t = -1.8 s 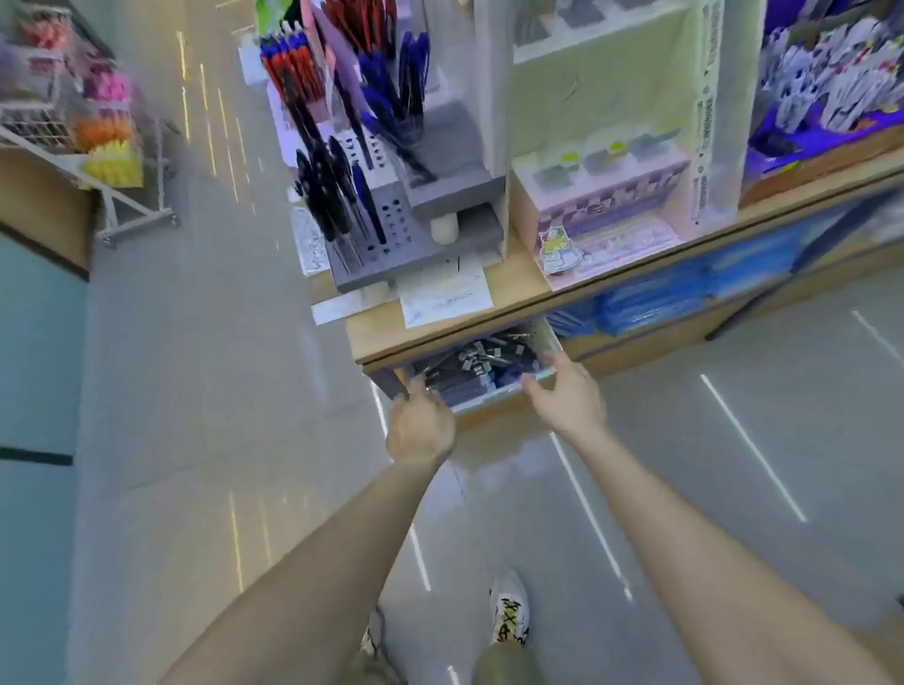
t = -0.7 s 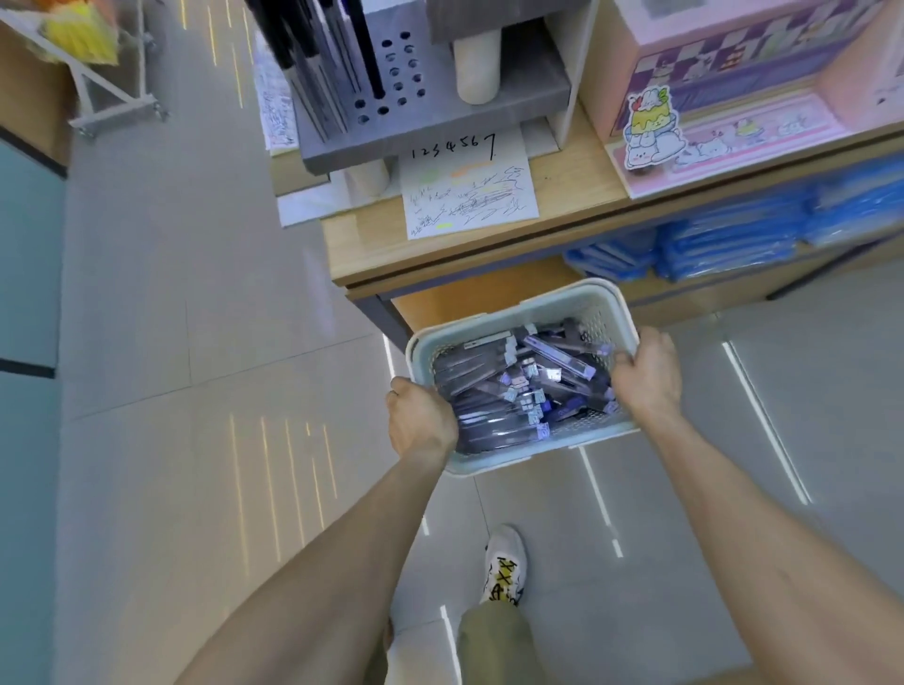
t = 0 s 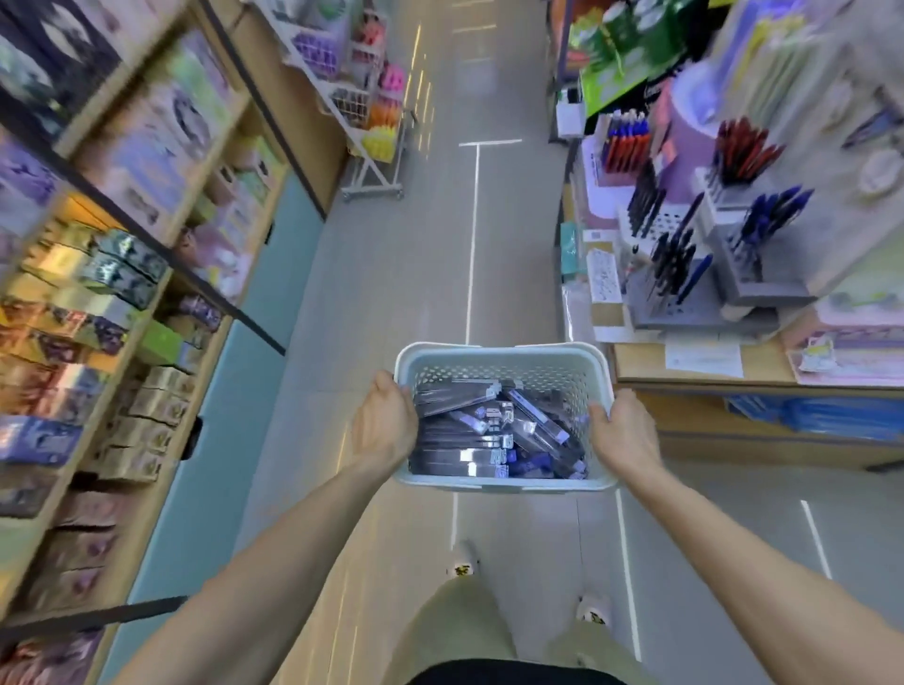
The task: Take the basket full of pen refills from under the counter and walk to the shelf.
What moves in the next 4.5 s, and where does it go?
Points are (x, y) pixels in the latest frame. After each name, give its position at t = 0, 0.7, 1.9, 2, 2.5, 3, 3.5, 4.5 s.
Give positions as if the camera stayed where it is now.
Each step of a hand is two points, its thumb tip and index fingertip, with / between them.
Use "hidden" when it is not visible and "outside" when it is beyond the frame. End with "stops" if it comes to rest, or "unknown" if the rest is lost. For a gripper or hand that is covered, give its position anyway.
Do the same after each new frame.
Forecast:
light blue plastic basket of refills: (504, 419) (433, 198) outside outside outside outside outside (750, 86)
left hand: (401, 385)/(396, 393) (351, 169)/(343, 179) outside outside outside outside outside (805, 79)/(806, 84)
right hand: (598, 404)/(609, 411) (502, 166)/(512, 181) outside outside outside outside outside (714, 92)/(702, 97)

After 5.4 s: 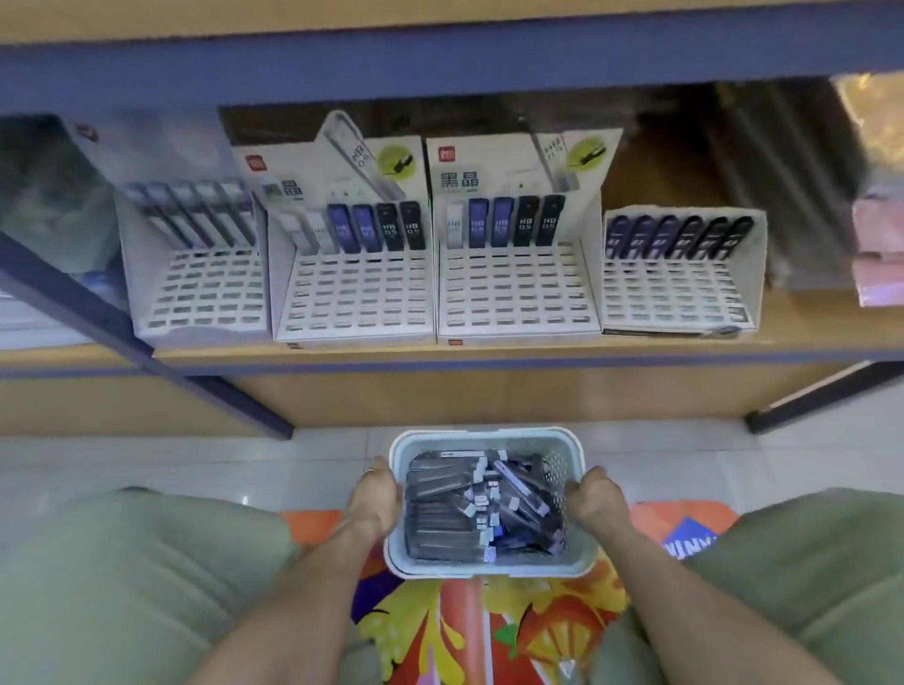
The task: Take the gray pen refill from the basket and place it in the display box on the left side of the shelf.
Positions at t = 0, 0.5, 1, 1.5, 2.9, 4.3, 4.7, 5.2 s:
light blue plastic basket of refills: (489, 504) (483, 524) (478, 500) stops
bunch of gray pen refills: hidden hidden hidden hidden (450, 498) (329, 347) (221, 334) (169, 335)
left hand: (396, 483)/(391, 481) (415, 479)/(407, 447) (437, 506)/(441, 443) (435, 499)/(447, 471) (469, 521)/(465, 507) (334, 302)/(364, 318) (215, 283)/(240, 281) (158, 285)/(177, 289)
right hand: (571, 482)/(590, 488) (548, 465)/(573, 443) (479, 524)/(485, 510) (473, 553)/(488, 512) (486, 509)/(495, 493) (341, 270)/(352, 264) (210, 275)/(243, 249) (197, 242)/(172, 206)

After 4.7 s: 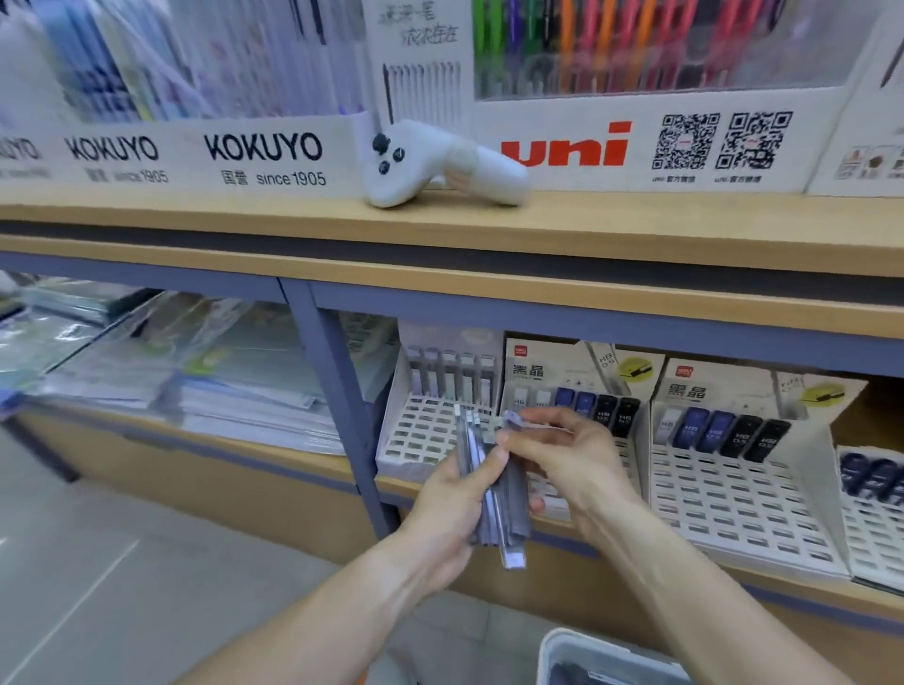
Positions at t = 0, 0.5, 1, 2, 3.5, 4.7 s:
bunch of gray pen refills: (493, 487) (430, 473) (407, 487) (401, 480) (417, 476) (418, 462)
gray pen refill case: hidden (471, 440) (422, 369) (405, 375) stops
left hand: (506, 445)/(513, 445) (441, 431)/(442, 434) (412, 443)/(420, 459) (412, 431)/(420, 444) (435, 436)/(440, 445) (431, 427)/(442, 436)
right hand: (497, 436)/(517, 418) (482, 405)/(472, 376) (439, 358)/(439, 339) (414, 368)/(420, 360) (459, 370)/(456, 352) (465, 380)/(443, 353)

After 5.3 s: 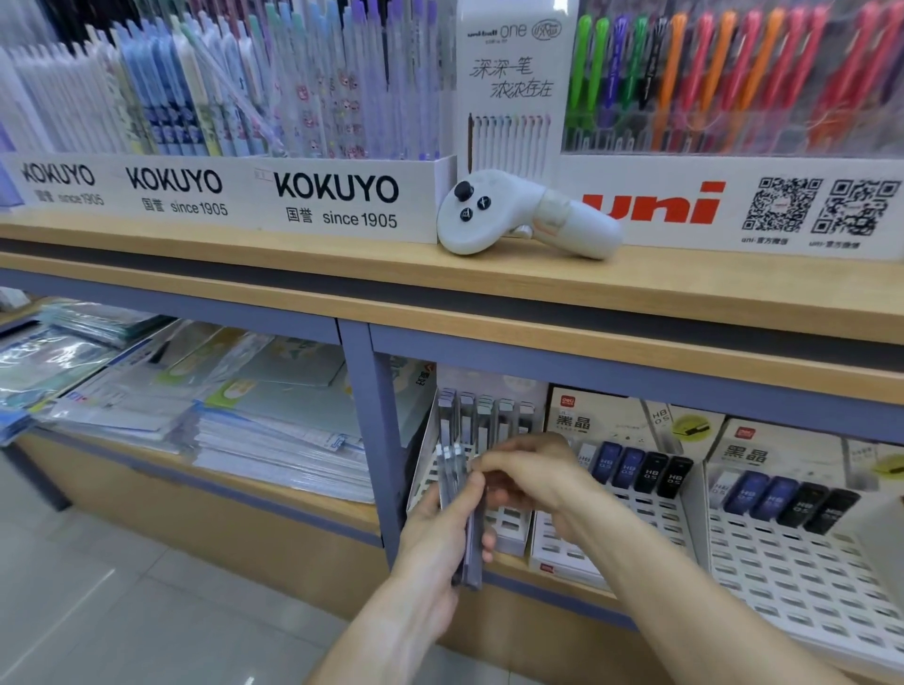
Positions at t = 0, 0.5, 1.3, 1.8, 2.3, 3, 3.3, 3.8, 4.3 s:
bunch of gray pen refills: (462, 516) (453, 504) (453, 517) (456, 516) (457, 509) (463, 501) (460, 505) (456, 502) (440, 491)
gray pen refill case: hidden (484, 493) (512, 423) (505, 426) (501, 427) (501, 431) hidden hidden hidden
gray pen refill case: hidden hidden hidden hidden hidden hidden (482, 479) (488, 470) (501, 424)
left hand: (485, 473)/(477, 476) (484, 470)/(482, 473) (455, 494)/(474, 496) (465, 487)/(482, 492) (460, 479)/(472, 487) (476, 475)/(489, 484) (478, 476)/(495, 490) (480, 480)/(486, 484) (455, 483)/(461, 487)
right hand: (470, 468)/(480, 465) (497, 452)/(500, 435) (524, 400)/(530, 387) (513, 409)/(520, 394) (510, 408)/(510, 393) (513, 422)/(514, 408) (479, 447)/(492, 430) (500, 440)/(498, 407) (516, 400)/(524, 386)

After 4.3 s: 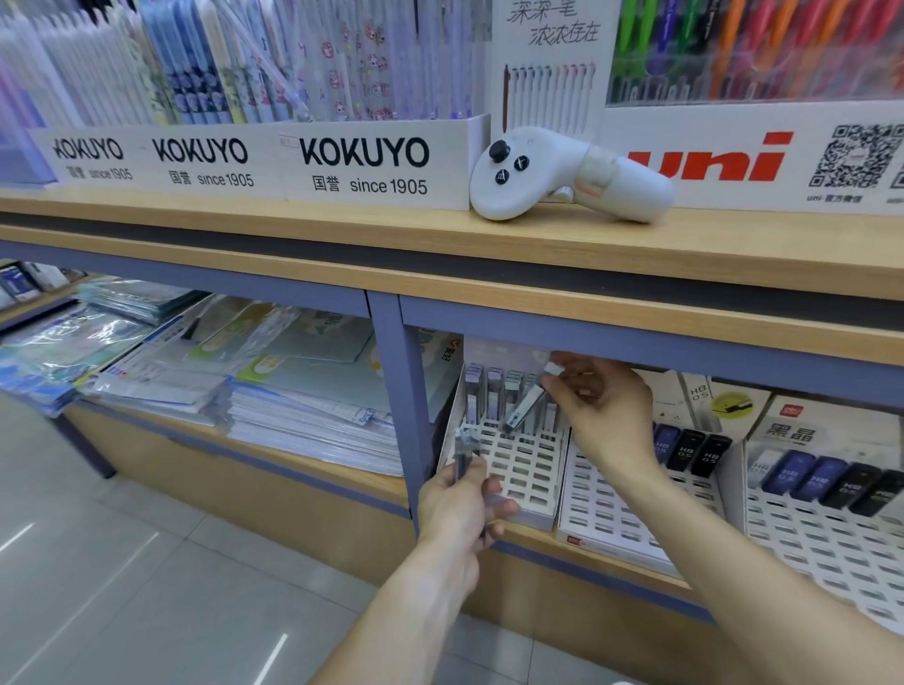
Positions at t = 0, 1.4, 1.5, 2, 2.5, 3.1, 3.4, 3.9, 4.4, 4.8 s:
bunch of gray pen refills: (468, 466) (484, 475) (481, 472) hidden hidden hidden hidden hidden hidden hidden
gray pen refill case: (530, 400) (511, 413) (508, 411) (508, 412) (508, 412) (508, 412) hidden hidden hidden hidden
gray pen refill case: hidden hidden hidden (485, 458) (486, 485) (492, 475) (510, 466) (530, 411) (509, 419) (507, 426)
left hand: (483, 458)/(489, 463) (491, 465)/(496, 461) (489, 466)/(493, 458) (508, 462)/(503, 458) (482, 475)/(511, 475) (496, 475)/(490, 457) (515, 477)/(515, 460) (482, 470)/(484, 457) (489, 475)/(494, 464) (490, 474)/(495, 467)
right hand: (546, 376)/(555, 361) (538, 412)/(502, 375) (537, 418)/(500, 377) (546, 406)/(561, 382) (541, 407)/(544, 388) (552, 415)/(536, 390) (534, 425)/(532, 402) (545, 397)/(557, 380) (515, 407)/(510, 389) (516, 419)/(503, 399)

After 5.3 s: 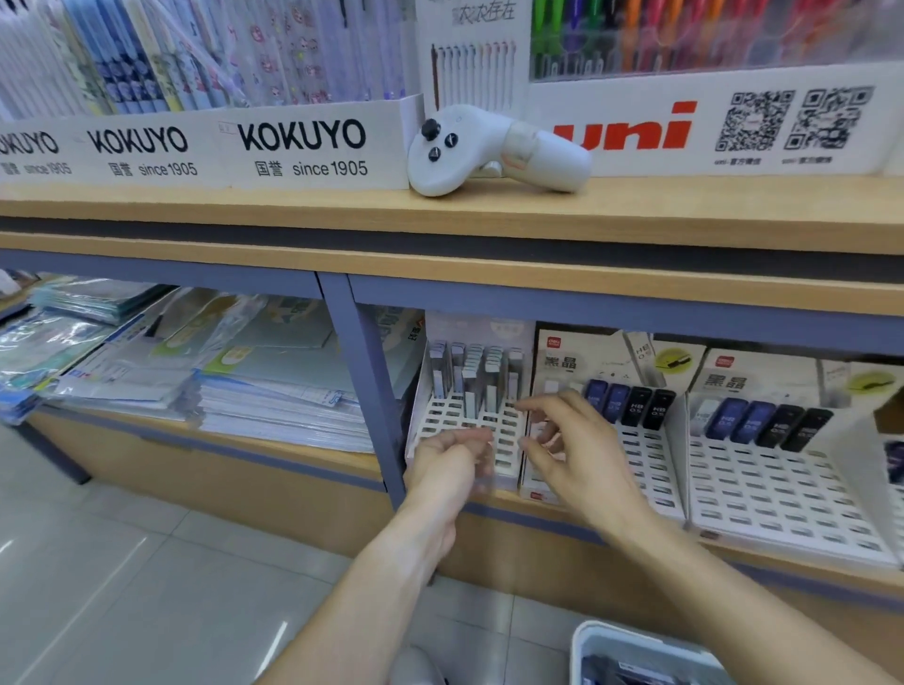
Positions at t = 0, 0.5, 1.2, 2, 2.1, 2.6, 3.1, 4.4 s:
bunch of gray pen refills: hidden hidden hidden hidden hidden outside (687, 627) (450, 471)
gray pen refill case: hidden hidden hidden hidden hidden outside (787, 644) (510, 380)
left hand: (476, 445)/(491, 440) outside outside outside outside outside (741, 664)/(713, 652) (467, 434)/(477, 446)
right hand: (523, 441)/(515, 406) outside outside outside outside outside/(706, 677) (807, 628)/(800, 612) (520, 373)/(519, 359)

